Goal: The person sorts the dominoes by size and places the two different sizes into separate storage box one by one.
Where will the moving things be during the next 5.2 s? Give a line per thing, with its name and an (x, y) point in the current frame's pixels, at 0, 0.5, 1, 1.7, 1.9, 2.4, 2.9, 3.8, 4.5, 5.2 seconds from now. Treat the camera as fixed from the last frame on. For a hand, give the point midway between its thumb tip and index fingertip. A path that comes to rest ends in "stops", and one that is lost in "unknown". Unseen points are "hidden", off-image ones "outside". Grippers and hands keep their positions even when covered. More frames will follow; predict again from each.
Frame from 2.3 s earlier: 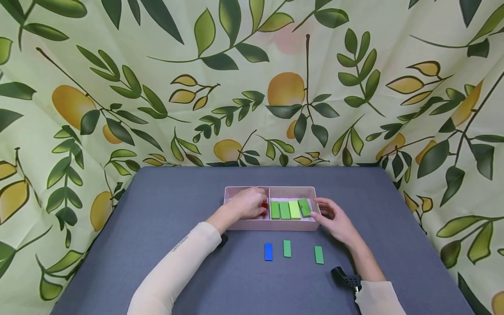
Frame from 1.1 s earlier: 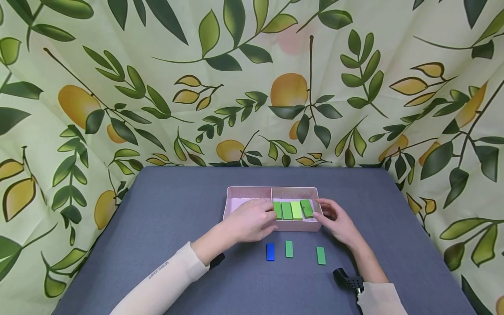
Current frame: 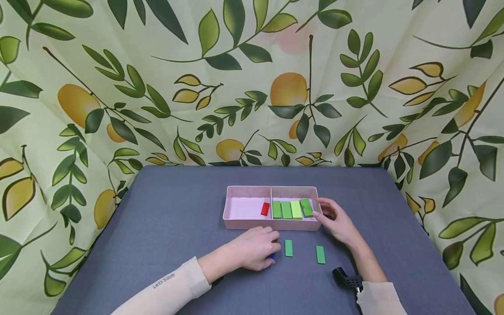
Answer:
small blue domino: (271, 255) (271, 256) (269, 252) (266, 230) (263, 222) (256, 205) (254, 205) (259, 206) hidden hidden
left hand: (277, 259) (276, 260) (275, 255) (269, 231) (266, 221) (261, 206) (260, 207) (264, 208) (270, 207) (281, 227)

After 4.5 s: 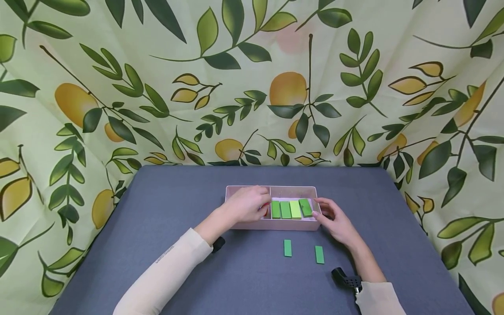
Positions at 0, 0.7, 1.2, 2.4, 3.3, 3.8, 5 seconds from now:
small green domino: (287, 248) (287, 248) (287, 248) hidden (272, 227) (258, 213) (247, 201)
left hand: (269, 207) (280, 227) (292, 248) (290, 259) (275, 241) (259, 218) (251, 203)

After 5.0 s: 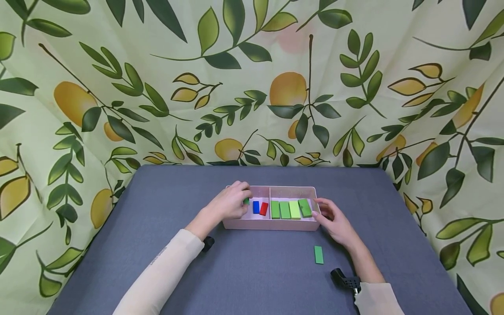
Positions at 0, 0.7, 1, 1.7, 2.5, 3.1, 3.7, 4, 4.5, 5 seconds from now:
small green domino: (319, 255) (319, 255) (319, 255) (319, 255) (319, 255) (319, 255) (319, 255) (319, 254) (308, 249) (298, 245)
left hand: (251, 203) (253, 208) (253, 211) (256, 202) (280, 215) (306, 248) (318, 262) (321, 268) (314, 267) (301, 261)

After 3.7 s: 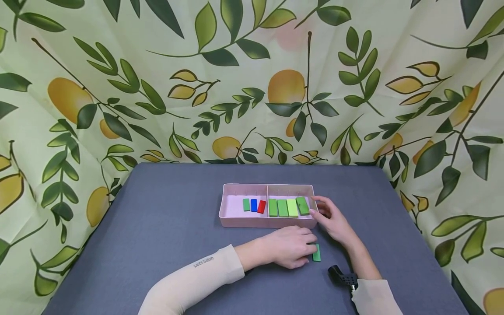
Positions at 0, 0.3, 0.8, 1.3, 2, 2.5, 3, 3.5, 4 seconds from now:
small green domino: (317, 253) (317, 252) (306, 247) (296, 243) (277, 233) (263, 225) (249, 207) (241, 202) (241, 204)
left hand: (315, 260) (318, 266) (312, 265) (299, 259) (278, 246) (265, 227) (253, 210) (246, 204) (247, 205)

